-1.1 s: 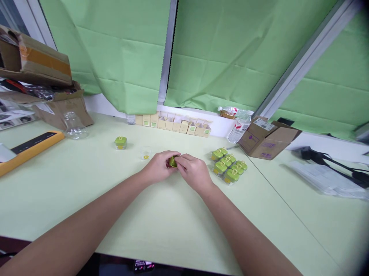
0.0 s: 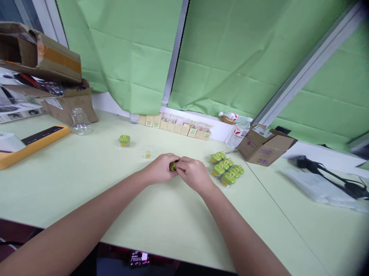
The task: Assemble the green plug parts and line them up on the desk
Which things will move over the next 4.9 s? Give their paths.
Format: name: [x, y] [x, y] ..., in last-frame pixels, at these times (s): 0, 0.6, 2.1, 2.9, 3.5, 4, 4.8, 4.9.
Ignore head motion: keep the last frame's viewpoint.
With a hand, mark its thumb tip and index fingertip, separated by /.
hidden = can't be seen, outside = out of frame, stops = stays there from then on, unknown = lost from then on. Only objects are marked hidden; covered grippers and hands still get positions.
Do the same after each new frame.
green plug cap: [174, 166] [175, 165] [179, 161] [177, 149] [168, 146] [167, 150] [170, 152] [170, 153]
white plug insert: hidden hidden hidden [180, 162] [176, 167] [179, 156] stops
left hand: [175, 171]/[179, 170] [176, 170]/[182, 166] [178, 167]/[188, 154] [185, 158]/[182, 146] [175, 152]/[172, 140] [169, 156]/[172, 144] [171, 158]/[174, 147] [171, 159]/[175, 148]
right hand: [180, 167]/[177, 172] [180, 166]/[175, 167] [177, 160]/[181, 156] [178, 156]/[176, 159] [177, 170]/[173, 162] [177, 162]/[179, 152] [177, 159]/[181, 151] [178, 159]/[182, 150]

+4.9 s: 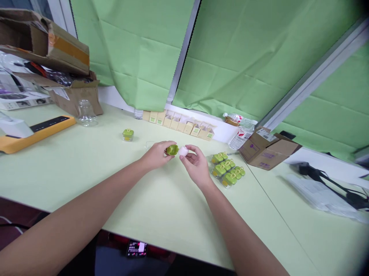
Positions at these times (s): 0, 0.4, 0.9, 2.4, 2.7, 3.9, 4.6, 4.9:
left hand: [173, 156]/[178, 146] [179, 162]/[182, 151] [180, 151]/[181, 148] [179, 149]/[178, 150] [180, 150]/[181, 151] [179, 151]/[182, 155] [178, 148]/[182, 152] [177, 148]/[181, 152]

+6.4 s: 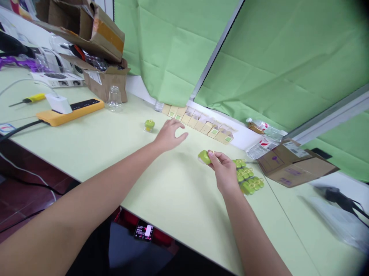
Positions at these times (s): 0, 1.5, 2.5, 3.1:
green plug cap: [205, 157] [199, 159] stops
left hand: [187, 137]/[186, 132] [201, 174]/[201, 159] [200, 172]/[200, 160] [201, 170]/[202, 158]
right hand: [209, 152]/[208, 154] [204, 155]/[202, 153] [199, 158]/[198, 156] [200, 156]/[199, 156]

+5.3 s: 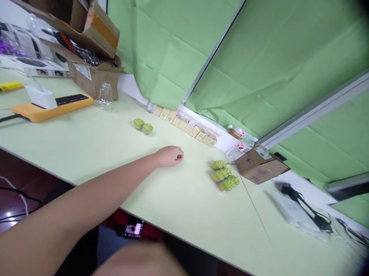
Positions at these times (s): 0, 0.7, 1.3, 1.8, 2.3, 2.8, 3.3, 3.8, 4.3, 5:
green plug cap: [227, 184] [209, 184] [199, 158] [191, 156] [186, 157] [187, 159] [185, 153] [185, 153] [188, 158] [191, 158]
clear plastic plug cover: [223, 188] [205, 189] [184, 157] [177, 152] [170, 146] stops
left hand: [180, 161]/[180, 163] [181, 150]/[184, 149] [186, 164]/[189, 154] [177, 152]/[182, 142] [186, 163]/[197, 159] [187, 166]/[198, 159] [185, 162]/[190, 152] [189, 160]/[191, 150] [188, 163]/[196, 155] [190, 163]/[199, 157]

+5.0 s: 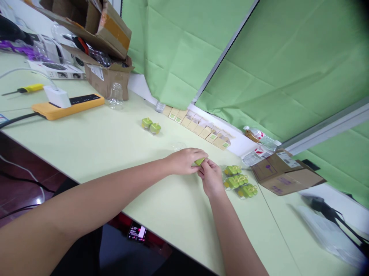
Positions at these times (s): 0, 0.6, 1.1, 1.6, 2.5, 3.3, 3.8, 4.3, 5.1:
green plug cap: [199, 161] [200, 161] [195, 152] [194, 153] [199, 160] [206, 157] [201, 157] stops
thin yellow loop: hidden hidden [207, 156] [205, 159] hidden [201, 153] [197, 153] hidden hidden
left hand: [198, 166]/[209, 160] [198, 166]/[209, 158] [197, 160]/[205, 149] [195, 161]/[202, 151] [200, 166]/[208, 157] [200, 157]/[205, 153] [197, 157]/[199, 154] [195, 154]/[193, 160] [197, 158]/[191, 159]
right hand: [199, 160]/[202, 165] [199, 160]/[201, 164] [208, 159]/[210, 160] [206, 157]/[205, 155] [200, 161]/[200, 157] [204, 158]/[203, 155] stops

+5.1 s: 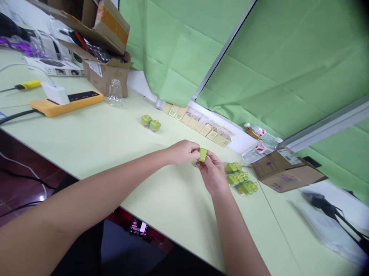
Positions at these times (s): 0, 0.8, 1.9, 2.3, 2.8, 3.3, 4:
green plug cap: [202, 155] [205, 154] [199, 149] [202, 149] [200, 147] [195, 142] [195, 144]
white plug insert: hidden [200, 161] [203, 154] [205, 154] [204, 153] [197, 155] [199, 154]
left hand: [197, 155]/[191, 156] [205, 145]/[200, 155] [200, 143]/[193, 151] [203, 143]/[202, 147] [200, 141]/[200, 144] [195, 136]/[193, 139] [195, 137]/[193, 140]

